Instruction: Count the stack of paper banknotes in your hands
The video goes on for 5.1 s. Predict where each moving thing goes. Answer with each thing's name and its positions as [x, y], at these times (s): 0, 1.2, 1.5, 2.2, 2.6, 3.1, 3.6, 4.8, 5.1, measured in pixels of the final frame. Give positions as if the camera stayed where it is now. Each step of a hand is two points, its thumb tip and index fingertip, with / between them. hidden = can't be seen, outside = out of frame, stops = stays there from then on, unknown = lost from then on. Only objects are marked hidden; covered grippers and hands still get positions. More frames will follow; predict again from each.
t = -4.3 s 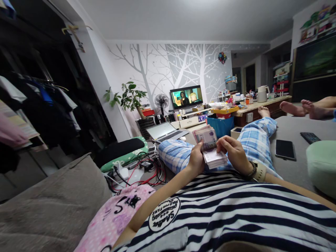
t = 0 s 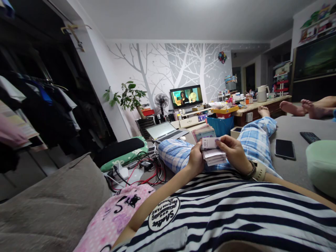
right hand: [216, 142]/[219, 146] [212, 147]/[216, 146] [213, 149]/[217, 138] [211, 147]/[217, 135] [214, 143]/[222, 147] [215, 143]/[222, 148] [216, 143]/[221, 146] [218, 143]/[218, 148] [218, 144]/[217, 146]

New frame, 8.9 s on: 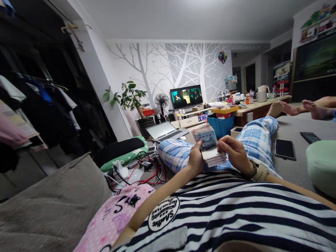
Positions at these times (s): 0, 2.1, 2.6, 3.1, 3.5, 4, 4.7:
right hand: [219, 143]/[219, 148] [220, 141]/[220, 145] [219, 141]/[219, 146] [217, 140]/[220, 143] [217, 134]/[219, 138] [217, 135]/[219, 140] [220, 138]/[221, 144]

